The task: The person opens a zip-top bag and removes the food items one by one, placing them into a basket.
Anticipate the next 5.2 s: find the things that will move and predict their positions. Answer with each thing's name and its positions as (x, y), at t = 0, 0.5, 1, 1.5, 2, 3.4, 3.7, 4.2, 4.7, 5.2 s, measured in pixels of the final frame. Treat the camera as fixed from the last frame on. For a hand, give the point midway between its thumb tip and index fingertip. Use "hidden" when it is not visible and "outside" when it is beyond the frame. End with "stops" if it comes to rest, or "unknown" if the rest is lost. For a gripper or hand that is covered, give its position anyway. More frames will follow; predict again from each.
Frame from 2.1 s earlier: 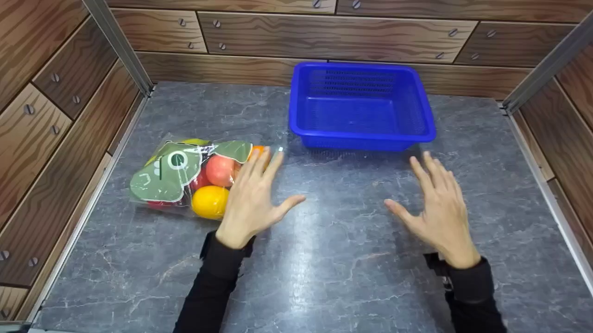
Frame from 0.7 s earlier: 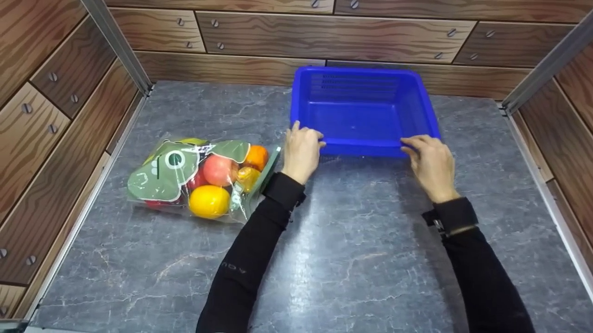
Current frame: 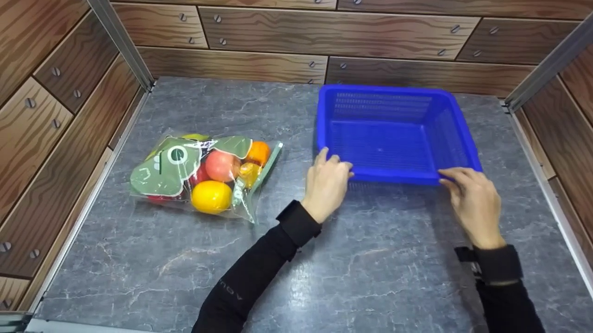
blue plastic basket: (395, 135) (414, 151) stops
clear zip-top bag of produce: (203, 175) (203, 175) (203, 175) (203, 175) (203, 175) (208, 178) (220, 182) (261, 199) (270, 194) (283, 186)
small orange pepper: (258, 153) (258, 153) (258, 153) (258, 153) (258, 153) (269, 155) (278, 166) (309, 188) (312, 183) (325, 177)
wrinkled yellow squash: (249, 174) (249, 174) (249, 174) (249, 174) (249, 174) (247, 166) (251, 172) (279, 192) (278, 191) (294, 187)
pinkish-red apple: (221, 166) (221, 166) (221, 166) (221, 166) (221, 166) (215, 165) (219, 167) (249, 190) (250, 187) (276, 190)
left hand: (360, 172) (376, 192) (347, 189) (271, 211) (258, 215) (246, 196) (237, 189) (244, 177) (236, 169) (228, 140)
right hand: (443, 178) (466, 200) (432, 203) (328, 217) (276, 189) (278, 176) (284, 175) (315, 178) (352, 177) (375, 158)

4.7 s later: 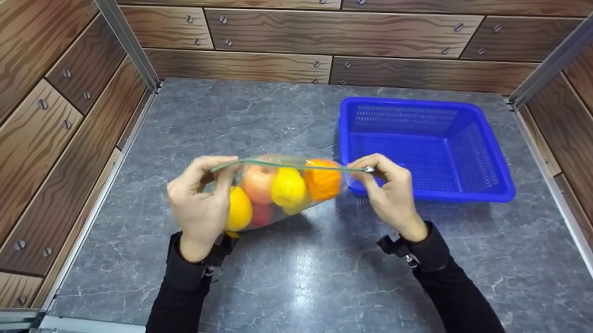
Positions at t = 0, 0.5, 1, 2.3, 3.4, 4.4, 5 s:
clear zip-top bag of produce: (280, 191) (294, 182) (289, 176) (290, 180) (295, 183) stops
small orange pepper: (322, 179) (336, 172) (323, 162) hidden (316, 177) stops
wrinkled yellow squash: (288, 188) (305, 183) (294, 172) hidden (296, 192) stops
pinkish-red apple: (259, 184) (285, 187) hidden hidden hidden (289, 165) (289, 165)
yellow-green pear: hidden (326, 206) (323, 194) (332, 197) stops
left hand: (247, 166) (238, 138) (237, 124) (372, 144) (338, 145) (271, 137) (240, 134)
right hand: (359, 174) (383, 154) (373, 141) (375, 143) (383, 147) (393, 145) (396, 143)

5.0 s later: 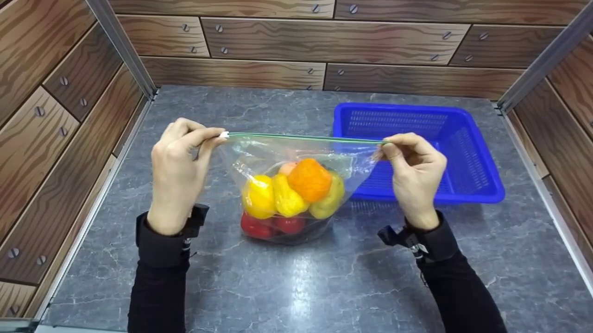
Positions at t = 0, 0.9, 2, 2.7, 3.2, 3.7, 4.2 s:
small orange pepper: (309, 180) (309, 180) (309, 180) (309, 180) (309, 180) (302, 168) (307, 173)
left hand: (237, 139) (237, 140) (265, 147) (282, 157) (284, 162) (286, 163) (282, 167)
right hand: (388, 146) (337, 154) (320, 186) (323, 216) (317, 185) (307, 178) (310, 183)

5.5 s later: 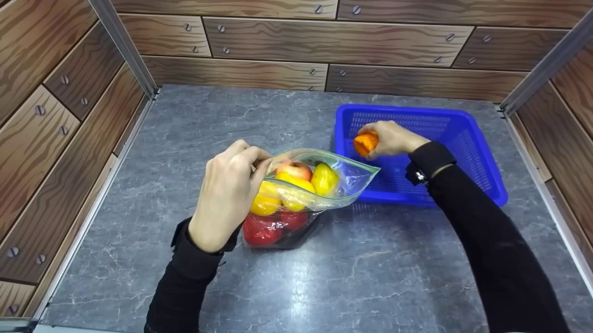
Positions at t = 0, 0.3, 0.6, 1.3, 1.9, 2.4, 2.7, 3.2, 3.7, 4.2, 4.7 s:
small orange pepper: (366, 143) (364, 148) (365, 151) (376, 157) stops
wrinkled yellow squash: (296, 192) (296, 192) (296, 192) (296, 192) (296, 192) (296, 192) (288, 191) (288, 190) (310, 177) (369, 149) (402, 125)
right hand: (369, 154) (369, 157) (370, 160) (360, 137) (315, 185) (298, 185) (288, 195) (290, 193) (307, 183) (362, 157) (401, 131)

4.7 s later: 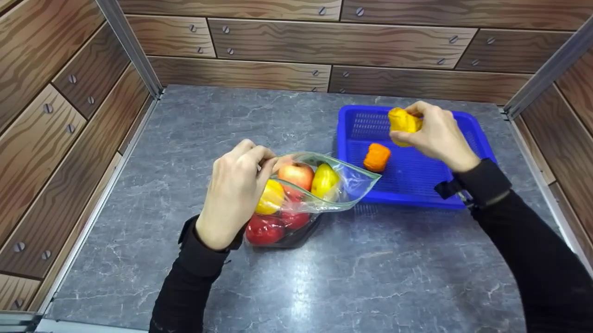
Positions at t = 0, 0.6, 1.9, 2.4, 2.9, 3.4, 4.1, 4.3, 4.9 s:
wrinkled yellow squash: (404, 126) (405, 145) hidden (399, 151) stops
pinkish-red apple: (296, 178) (296, 178) (296, 178) (296, 178) (289, 173) (290, 172) (300, 176) (313, 172) (387, 145)
right hand: (403, 131) (406, 148) (376, 138) (314, 186) (299, 182) (298, 181) (303, 183) (318, 182) (389, 151)

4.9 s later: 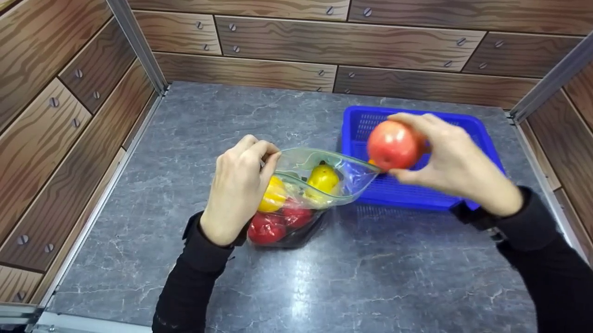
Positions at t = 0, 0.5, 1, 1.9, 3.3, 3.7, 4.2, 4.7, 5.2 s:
pinkish-red apple: (394, 146) (432, 135) (437, 146) (430, 147) (432, 148) (432, 148) (432, 148) (432, 148) hidden
yellow-green pear: (323, 180) (323, 180) (323, 180) (323, 180) (323, 180) (320, 183) (316, 185) (346, 182) (394, 156)
right hand: (395, 153) (432, 141) (439, 150) (442, 147) (317, 193) (319, 197) (316, 185) (340, 191) (386, 167)

